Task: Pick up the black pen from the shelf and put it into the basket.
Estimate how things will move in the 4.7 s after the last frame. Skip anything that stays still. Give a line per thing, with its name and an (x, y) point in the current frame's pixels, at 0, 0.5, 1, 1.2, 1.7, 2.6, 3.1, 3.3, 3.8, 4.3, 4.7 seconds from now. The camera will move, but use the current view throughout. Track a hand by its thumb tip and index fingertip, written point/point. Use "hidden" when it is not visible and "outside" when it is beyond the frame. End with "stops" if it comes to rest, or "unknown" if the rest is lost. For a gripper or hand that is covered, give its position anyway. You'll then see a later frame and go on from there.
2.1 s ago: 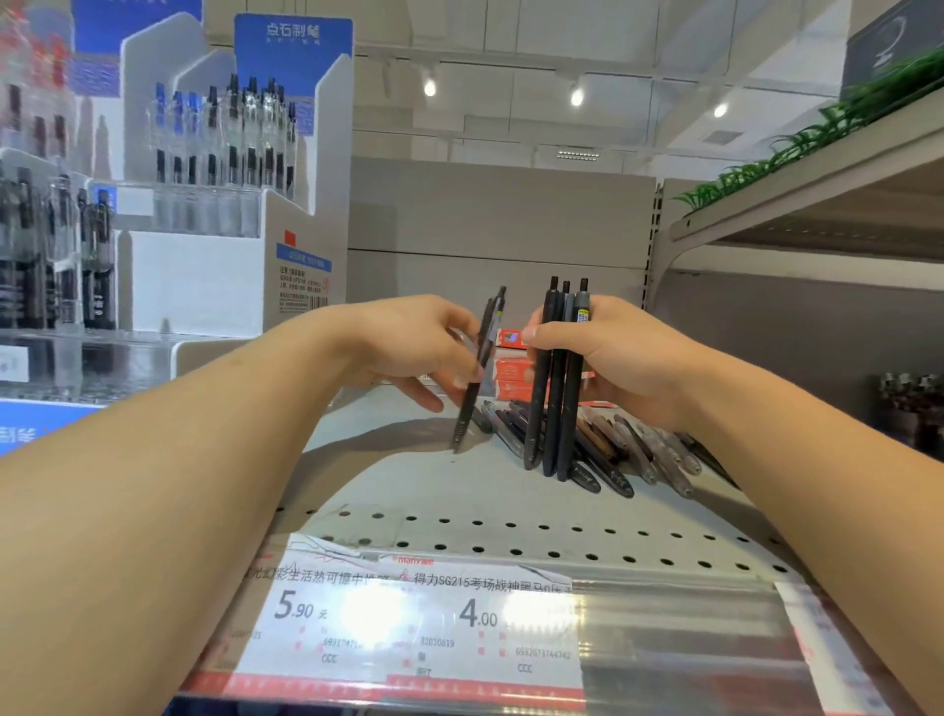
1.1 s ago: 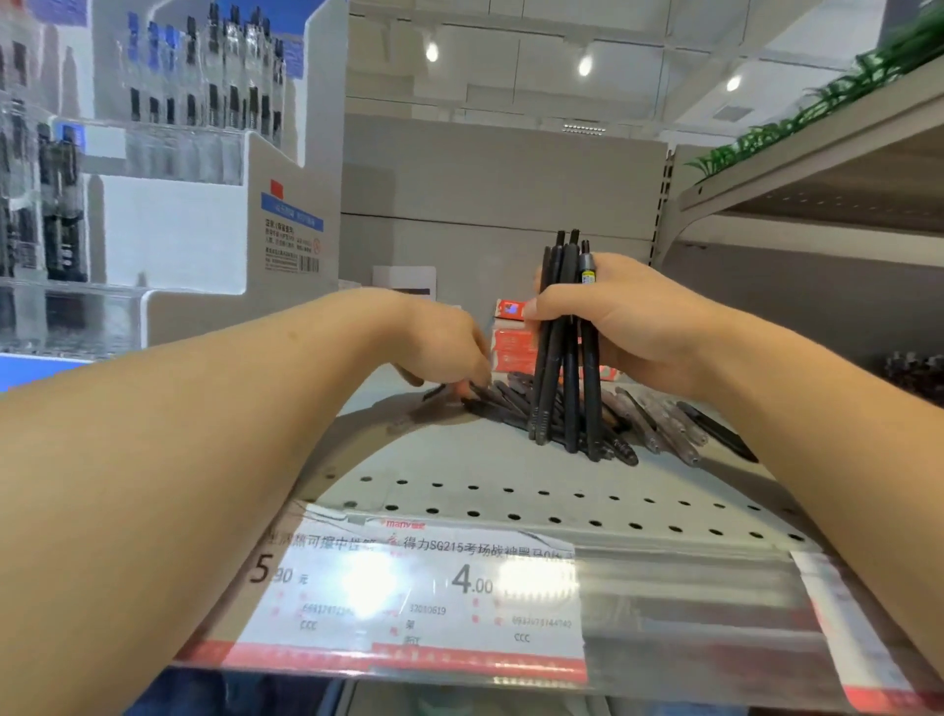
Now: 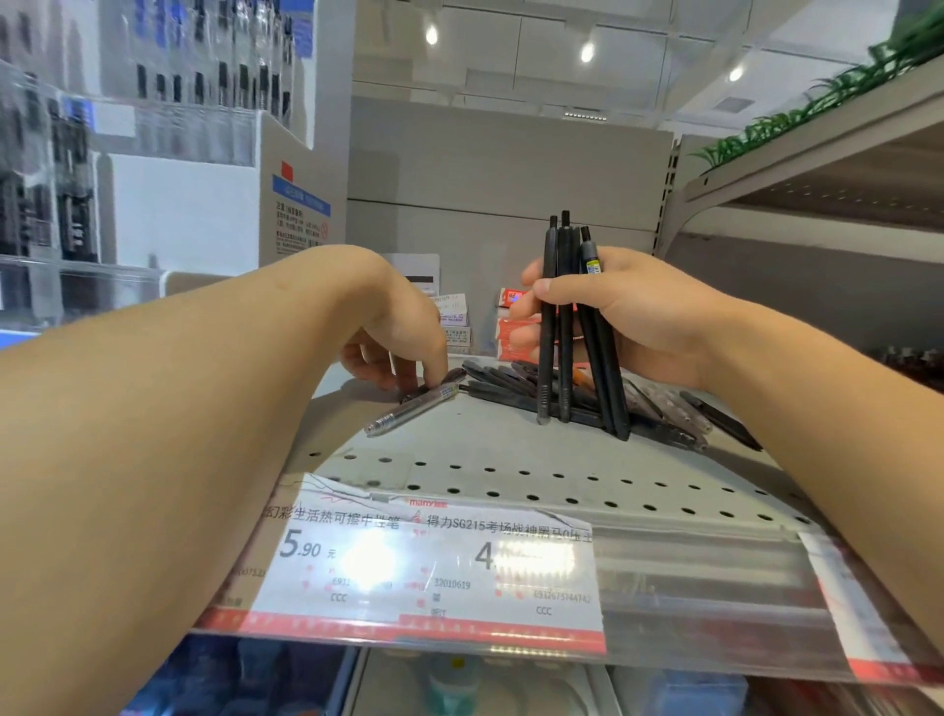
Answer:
black pen: (435, 384) (419, 385) (407, 367) (473, 318) (528, 323) (547, 326) (550, 327) (554, 327) hidden hidden hidden
clear pen: (411, 410) (411, 410) (411, 410) (411, 410) (411, 410) (494, 338) (536, 322) (547, 314) (554, 323) (571, 328) (573, 331)
black pen: hidden hidden hidden hidden hidden hidden hidden hidden (520, 357) (553, 316) (554, 323)
left hand: (433, 380)/(428, 385) (426, 382)/(413, 386) (431, 354)/(411, 360) (479, 305)/(473, 320) (538, 309)/(520, 316) (504, 302)/(522, 248) (536, 252)/(549, 217) (491, 321)/(505, 327) (485, 333)/(487, 339) (516, 318)/(534, 303) (470, 377)/(469, 378)
right hand: (533, 286)/(520, 282) (533, 301)/(522, 292) (535, 296)/(528, 285) (536, 296)/(531, 288) (523, 285)/(515, 297) (528, 299)/(531, 286) (518, 324)/(507, 298) (523, 319)/(536, 307) (529, 318)/(543, 306) (536, 314)/(537, 301) (538, 315)/(546, 297)

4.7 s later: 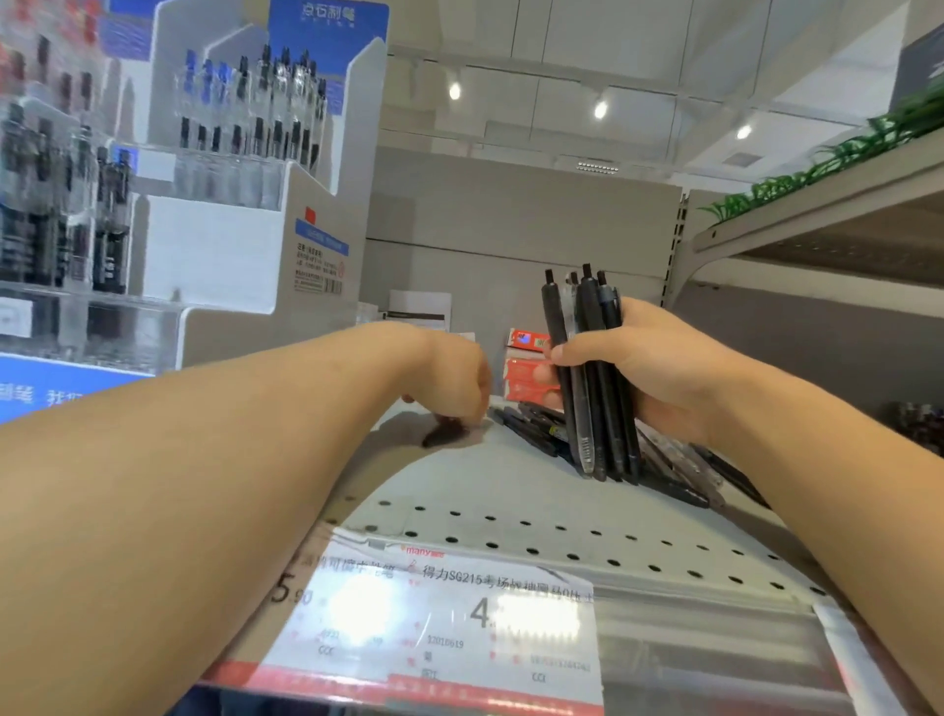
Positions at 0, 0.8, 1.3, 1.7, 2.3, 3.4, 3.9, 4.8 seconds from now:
bunch of black pens: (597, 375) (596, 377) (600, 373) outside outside outside hidden hidden
clear pen: (580, 378) (586, 378) (611, 385) hidden hidden hidden hidden hidden
black pen: (447, 431) (553, 366) (555, 367) (893, 340) hidden hidden hidden hidden
left hand: (476, 415)/(476, 417) (556, 347)/(545, 370) (531, 344)/(532, 371) (773, 408)/(774, 409) (884, 532)/(825, 533) (709, 436)/(676, 412) (530, 400)/(509, 409) (523, 371)/(527, 348)
right hand: (546, 357)/(554, 339) (546, 336)/(542, 332) (545, 337)/(546, 334) (868, 325)/(876, 324) outside/(908, 530) (785, 384)/(775, 406) (679, 431)/(681, 450) (579, 326)/(577, 350)

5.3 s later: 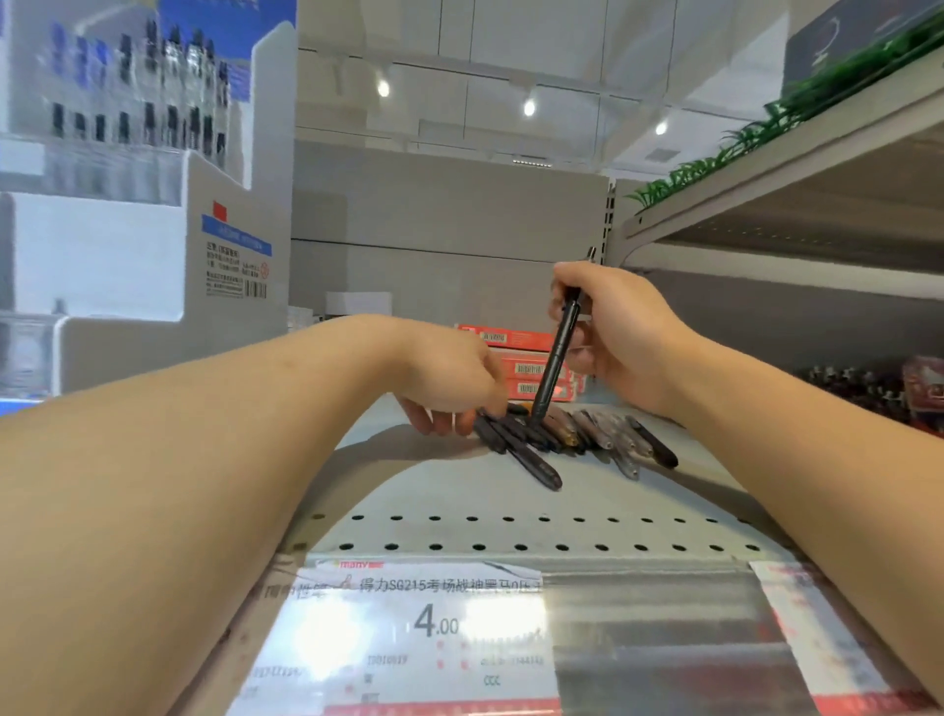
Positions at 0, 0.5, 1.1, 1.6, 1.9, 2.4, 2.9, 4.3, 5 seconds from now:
black pen: (561, 343) (551, 361) (551, 357) (568, 348) (574, 376) (586, 373) (600, 334) (585, 360) (577, 365)
black pen: hidden (500, 358) (535, 317) (549, 298) (533, 330) (547, 364) hidden hidden hidden
black pen: (527, 456) (527, 456) (527, 456) (502, 452) (488, 360) (553, 361) hidden hidden hidden
orange pen: (558, 428) (558, 428) (558, 428) (558, 428) (558, 428) (558, 428) hidden (551, 355) (559, 359)
translucent grey pen: hidden hidden hidden hidden hidden hidden hidden (471, 440) (520, 361)
left hand: (502, 400)/(498, 414) (473, 348)/(472, 355) (527, 367)/(519, 361) (506, 440)/(509, 438) (485, 342)/(499, 292) (511, 295)/(536, 285) (554, 408)/(544, 430) (520, 415)/(508, 413) (542, 276)/(538, 316)
right hand: (551, 277)/(554, 298) (534, 307)/(530, 324) (536, 291)/(520, 308) (542, 279)/(537, 290) (519, 334)/(510, 315) (519, 355)/(517, 344) (545, 282)/(550, 281) (522, 341)/(515, 316) (508, 339)/(500, 328)

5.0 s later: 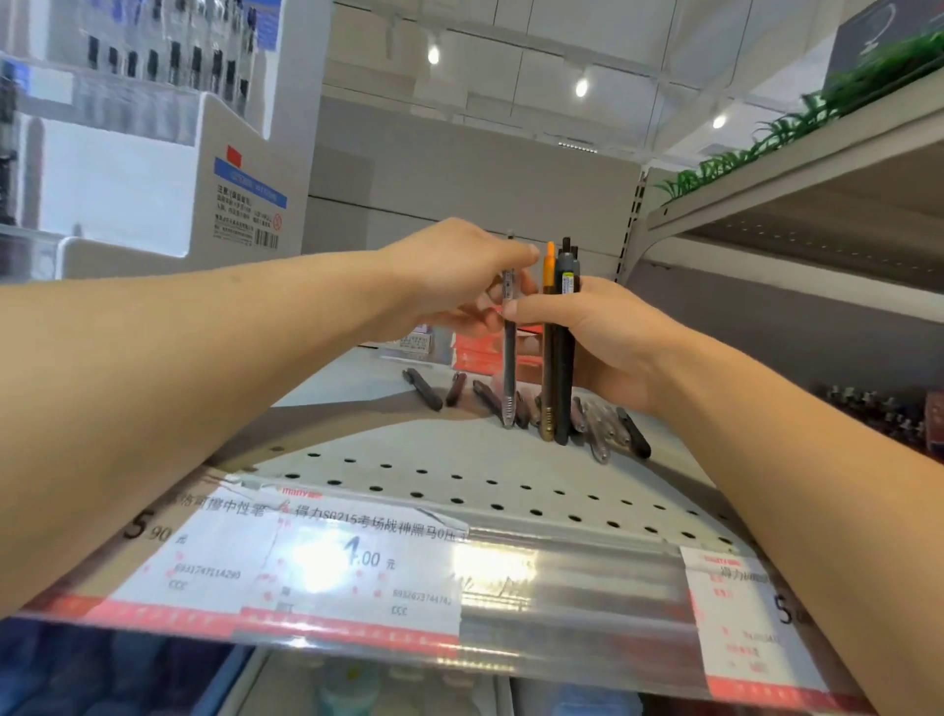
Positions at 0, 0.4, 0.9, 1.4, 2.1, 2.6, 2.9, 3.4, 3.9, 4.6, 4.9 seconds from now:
orange pen: (549, 340) (546, 345) (552, 341) (544, 342) (543, 341) (551, 344) (547, 344) (554, 346) (563, 338) (656, 288) outside
translucent grey pen: (509, 337) (533, 347) (536, 339) (524, 344) (527, 348) (533, 351) (529, 354) hidden hidden hidden hidden
black pen: (423, 390) (423, 390) (450, 329) (500, 333) (521, 333) (533, 325) (535, 330) (537, 339) hidden hidden hidden
black pen: (456, 390) (456, 390) (456, 390) (456, 390) (449, 395) (470, 308) (506, 337) (523, 349) (537, 335) hidden hidden
black pen: (488, 400) (488, 400) (488, 400) (488, 400) (488, 400) (488, 400) (491, 403) (496, 409) (458, 354) hidden hidden
left hand: (540, 253)/(533, 294) (461, 344)/(448, 347) (463, 320)/(472, 291) (504, 324)/(511, 332) (470, 385)/(472, 383) (474, 329)/(485, 317) (508, 377)/(504, 373) (507, 382)/(504, 388) (477, 324)/(491, 295) (548, 291)/(579, 281) (734, 389)/(721, 392)
right hand: (498, 313)/(494, 302) (505, 331)/(506, 316) (508, 306)/(509, 311) (502, 307)/(497, 302) (505, 316)/(511, 312) (505, 317)/(512, 316) (502, 307)/(499, 307) (513, 326)/(516, 312) (524, 322)/(530, 304) (592, 316)/(598, 298) (880, 386)/(893, 370)

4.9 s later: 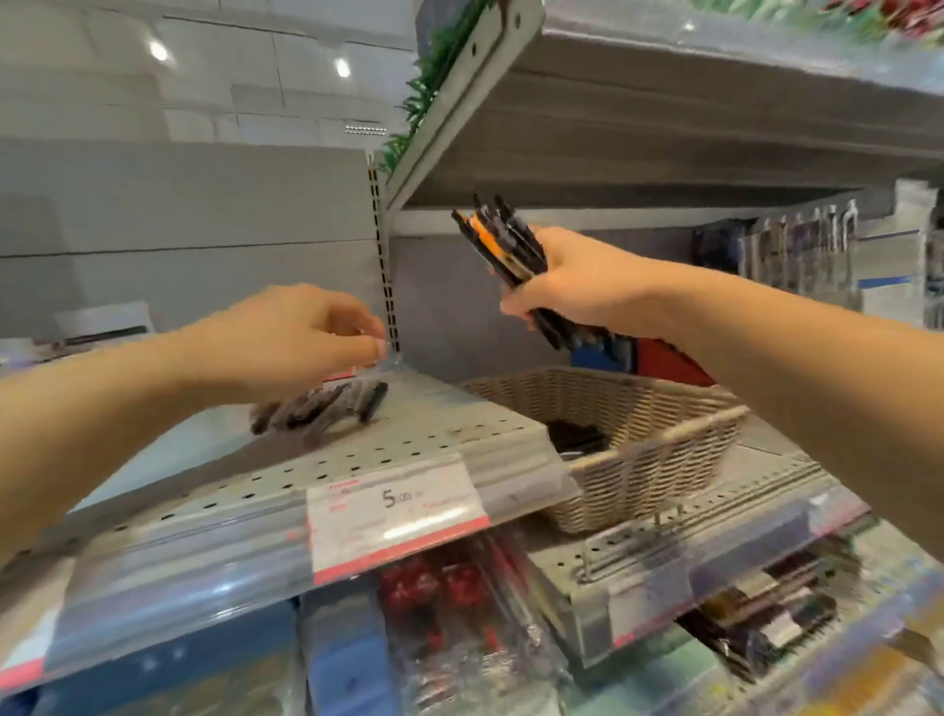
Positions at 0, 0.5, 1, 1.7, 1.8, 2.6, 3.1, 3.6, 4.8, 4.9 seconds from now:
orange pen: (509, 263) (582, 393) (544, 432) (545, 435) (545, 435) hidden hidden hidden hidden hidden
clear pen: hidden hidden hidden hidden hidden (217, 371) (295, 326) (285, 352) (303, 344) (300, 346)
black pen: hidden hidden hidden hidden hidden (159, 451) (159, 451) (195, 352) (281, 348) (279, 349)
left hand: (393, 343)/(385, 349) (531, 388)/(521, 376) (529, 376)/(525, 358) (346, 377)/(318, 380) (298, 386)/(289, 397) (180, 371)/(195, 364) (217, 397)/(227, 388) (193, 345)/(217, 302) (194, 434)/(182, 438) (169, 439)/(156, 440)
right hand: (500, 306)/(505, 291) (603, 409)/(591, 401) (565, 438)/(518, 422) (426, 352)/(401, 344) (376, 362)/(359, 361) (268, 336)/(297, 367) (282, 286)/(279, 297) (257, 313)/(244, 315) (232, 290)/(265, 315) (236, 294)/(266, 319)

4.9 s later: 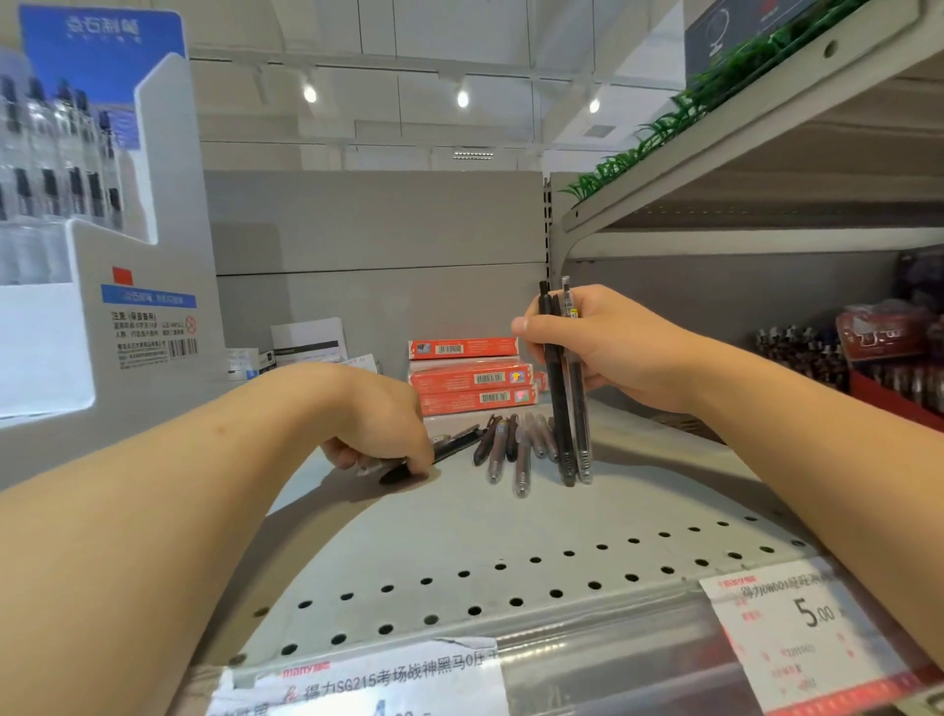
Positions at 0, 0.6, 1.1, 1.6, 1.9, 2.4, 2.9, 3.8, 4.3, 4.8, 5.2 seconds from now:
clear pen: (376, 465) (522, 393) (551, 388) (544, 387) (547, 384) (545, 381) (551, 385) (549, 383) hidden hidden hidden
black pen with label: (434, 455) (434, 455) (420, 457) (417, 458) (410, 433) (517, 370) (545, 388) (560, 376) (567, 376) (570, 376) (576, 377)
black pen: hidden hidden (481, 442) (481, 442) (481, 442) (481, 442) (481, 442) (441, 444) (487, 348) (532, 376) (548, 383)
clear pen: hidden hidden (491, 452) (491, 452) (491, 452) (491, 452) (491, 452) (430, 466) (419, 459) stops
left hand: (412, 464)/(398, 463) (540, 370)/(524, 398) (441, 437)/(422, 450) (419, 462)/(398, 463) (410, 424)/(384, 425) (512, 375)/(504, 387) (524, 372)/(523, 393) (443, 454)/(435, 444) (491, 372)/(479, 373) (546, 387)/(523, 406) (485, 402)/(473, 415)
right hand: (508, 322)/(541, 350) (498, 324)/(522, 351) (510, 326)/(539, 343) (508, 342)/(524, 345) (519, 344)/(522, 345) (506, 332)/(503, 341) (510, 348)/(511, 342) (526, 346)/(525, 342) (528, 345)/(524, 346) (514, 337)/(521, 355) (526, 339)/(528, 345)

